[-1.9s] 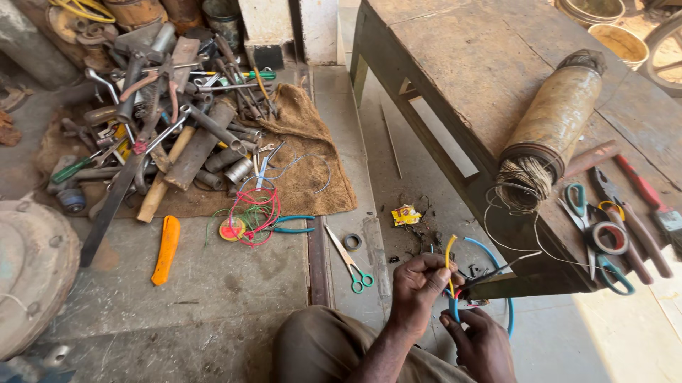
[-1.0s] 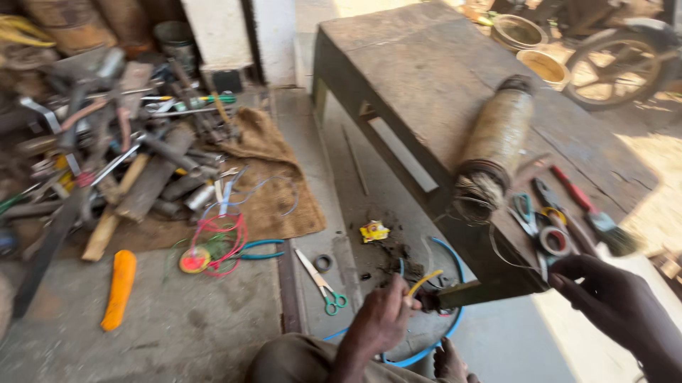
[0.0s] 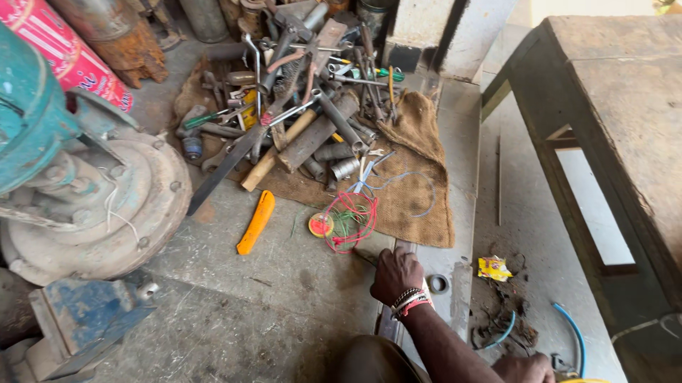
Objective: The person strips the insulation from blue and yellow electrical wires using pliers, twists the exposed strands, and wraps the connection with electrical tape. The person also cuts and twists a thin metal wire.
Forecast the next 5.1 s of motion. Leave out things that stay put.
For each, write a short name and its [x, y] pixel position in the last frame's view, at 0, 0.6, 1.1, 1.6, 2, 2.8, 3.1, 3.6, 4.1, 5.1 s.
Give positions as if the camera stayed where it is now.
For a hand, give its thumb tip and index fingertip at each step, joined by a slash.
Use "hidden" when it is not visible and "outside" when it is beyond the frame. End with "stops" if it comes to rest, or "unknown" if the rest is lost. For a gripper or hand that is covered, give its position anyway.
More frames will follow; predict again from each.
teal-handled cutting pliers: [371, 259] outside [531, 345] [502, 336] [492, 322] [490, 298] [504, 296] [475, 298] [468, 296] [479, 270]
blue cable with coloured inner wires: [575, 335] outside [479, 367] [444, 353] [433, 338] [422, 322] [422, 318] [422, 313] [428, 311] [430, 296]
left hand: [551, 349]/[551, 352] [534, 327]/[538, 330] [502, 300]/[499, 303] [469, 295]/[465, 300] [457, 282]/[454, 286] [449, 270]/[446, 275] [448, 257]/[448, 261] [453, 258]/[452, 262] [453, 261]/[446, 261] [453, 259]/[452, 261]
right hand: [384, 279]/[389, 267] outside outside/[525, 350] [510, 379]/[497, 334] [499, 364]/[479, 314] [475, 311]/[496, 315] [485, 325]/[486, 313] [478, 338]/[466, 291] [477, 339]/[464, 296] [482, 311]/[483, 274]

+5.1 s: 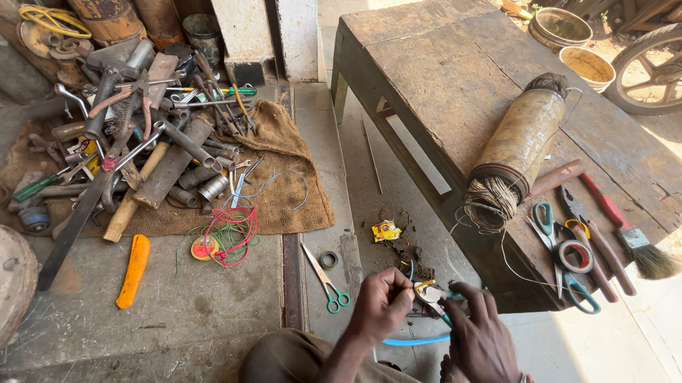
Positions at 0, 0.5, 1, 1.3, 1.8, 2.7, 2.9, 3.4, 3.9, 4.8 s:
teal-handled cutting pliers: [440, 301] [441, 295] [449, 303] [459, 287] [503, 287] [584, 247] stops
blue cable with coloured inner wires: [405, 343] [410, 343] [420, 332] [421, 347] [409, 344] [402, 354] [397, 356] [420, 358] [415, 372] outside
left hand: [413, 295]/[412, 296] [437, 305]/[413, 292] [447, 298]/[407, 293] [442, 277]/[417, 298] [406, 270]/[415, 264] [406, 291]/[409, 291] [413, 300]/[413, 301] [423, 327]/[421, 326] [418, 340]/[416, 339] [420, 355]/[421, 354]
right hand: [455, 332]/[443, 297] [459, 323]/[446, 290] [452, 319]/[447, 304] [445, 307]/[442, 284] [507, 347]/[483, 278] [576, 275]/[579, 263] [437, 334]/[437, 305] [434, 324]/[434, 340] [436, 348]/[438, 345] [448, 375]/[456, 335]

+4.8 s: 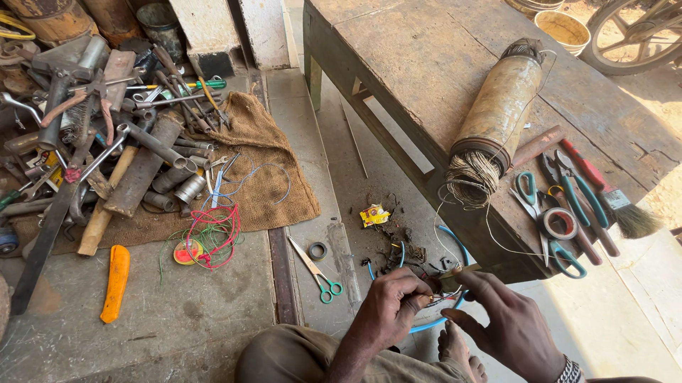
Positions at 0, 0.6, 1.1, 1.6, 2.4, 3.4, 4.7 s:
blue cable with coloured inner wires: [422, 327] [419, 335] [402, 346] [405, 331] [420, 334] [404, 334] [395, 344]
thin white lead wire: [543, 83] [543, 83] [543, 83] [543, 83] [543, 83] [508, 52] [412, 249]
thin white lead wire: [441, 240] [441, 240] [446, 253] [455, 250] [429, 234] [410, 234] [424, 251]
left hand: [427, 299]/[428, 298] [423, 302]/[424, 302] [405, 279]/[408, 284] [420, 288]/[421, 288] [442, 293]/[438, 286] [463, 65]/[471, 95] [407, 260]/[406, 266]
right hand: [454, 312]/[459, 276] [454, 313]/[451, 286] [448, 292]/[455, 318] [428, 330]/[430, 305] [432, 319]/[430, 306] [414, 308]/[409, 299] [412, 323]/[405, 320]

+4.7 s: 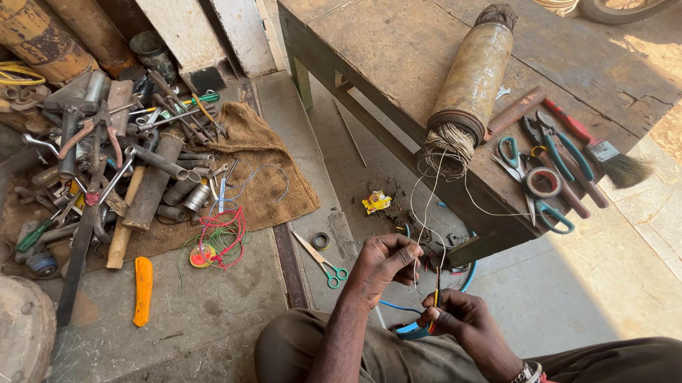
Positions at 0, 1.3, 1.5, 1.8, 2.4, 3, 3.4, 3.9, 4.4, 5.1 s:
blue cable with coloured inner wires: [418, 331] [409, 349] [408, 350] [408, 354] [407, 357] [406, 357] [413, 354] [416, 349] [390, 330] [464, 335]
thin white lead wire: [420, 236] [418, 251] [422, 253] [430, 257] [421, 259] [423, 260] [427, 256] [425, 254] [406, 237] [408, 216]
thin white lead wire: [437, 236] [434, 251] [436, 252] [438, 257] [435, 259] [436, 258] [439, 253] [441, 247] [427, 239] hidden
left hand: [417, 247]/[418, 253] [410, 265]/[415, 271] [419, 275]/[421, 274] [426, 290]/[426, 282] [417, 285]/[420, 279] [419, 288]/[420, 280] [423, 286]/[423, 281] [422, 285]/[424, 278] [388, 278]/[402, 269] [426, 268]/[422, 258]
right hand: [432, 309]/[425, 306] [425, 334]/[419, 330] [425, 335]/[420, 332] [426, 340]/[421, 338] [424, 344]/[418, 340] [421, 344]/[414, 337] [426, 330]/[416, 319] [425, 320]/[418, 315] [430, 313]/[438, 319] [537, 171]/[558, 182]

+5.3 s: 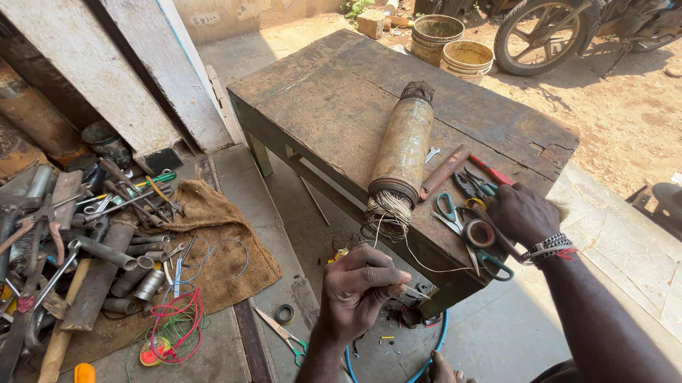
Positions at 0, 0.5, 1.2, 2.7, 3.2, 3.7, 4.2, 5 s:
teal-handled cutting pliers: [480, 184] [471, 223] [425, 258] [425, 257] [419, 260] [416, 259] [447, 216] [398, 196]
thin white lead wire: [377, 236] [406, 211] [402, 213] [403, 209] [392, 214] [383, 227] [392, 224] [368, 206]
left hand: [408, 286]/[409, 272] [393, 222]/[397, 214] [393, 222]/[390, 221] [432, 238]/[386, 226] [425, 240]/[375, 248] [412, 233]/[364, 261] [385, 238]/[362, 259] [355, 205]/[363, 185]
right hand: [485, 198]/[502, 203] [468, 271]/[466, 255] [424, 291]/[405, 258] [427, 286]/[413, 259] [425, 290]/[407, 264] [417, 291]/[398, 268] [427, 237]/[417, 219] [374, 216]/[372, 216]

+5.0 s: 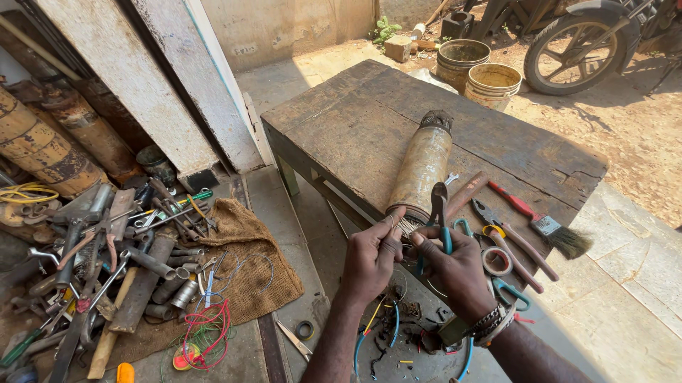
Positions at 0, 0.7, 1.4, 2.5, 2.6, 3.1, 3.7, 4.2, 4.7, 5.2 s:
teal-handled cutting pliers: [438, 221] [417, 283] [445, 286] [486, 261] [503, 244] [533, 227] stops
thin white lead wire: [410, 230] [404, 235] [427, 228] [410, 228] [413, 227] [421, 236] [420, 234] [427, 241] [451, 258] [444, 259]
black tape roll with red core: [496, 260] [496, 260] [496, 260] [496, 260] [496, 260] [496, 260] [499, 222] stops
large teal-handled scissors: [485, 268] [485, 268] [485, 268] [485, 268] [485, 268] [485, 268] [485, 268] [485, 226] [476, 254] [464, 263]
left hand: [399, 229]/[406, 211] [412, 230]/[411, 234] [419, 238]/[416, 240] [428, 229]/[420, 241] [421, 227]/[425, 237] [431, 236]/[433, 241] [429, 235]/[433, 240] [429, 244]/[434, 243] [441, 262]/[449, 258] [451, 262]/[454, 262]
right hand: [416, 239]/[413, 238] [453, 293]/[430, 261] [458, 291]/[445, 276] [467, 273]/[454, 237] [490, 266]/[477, 229] [511, 233]/[520, 217] [492, 240]/[496, 224] [496, 243]/[496, 235] [459, 281]/[470, 251] [451, 283]/[464, 264]

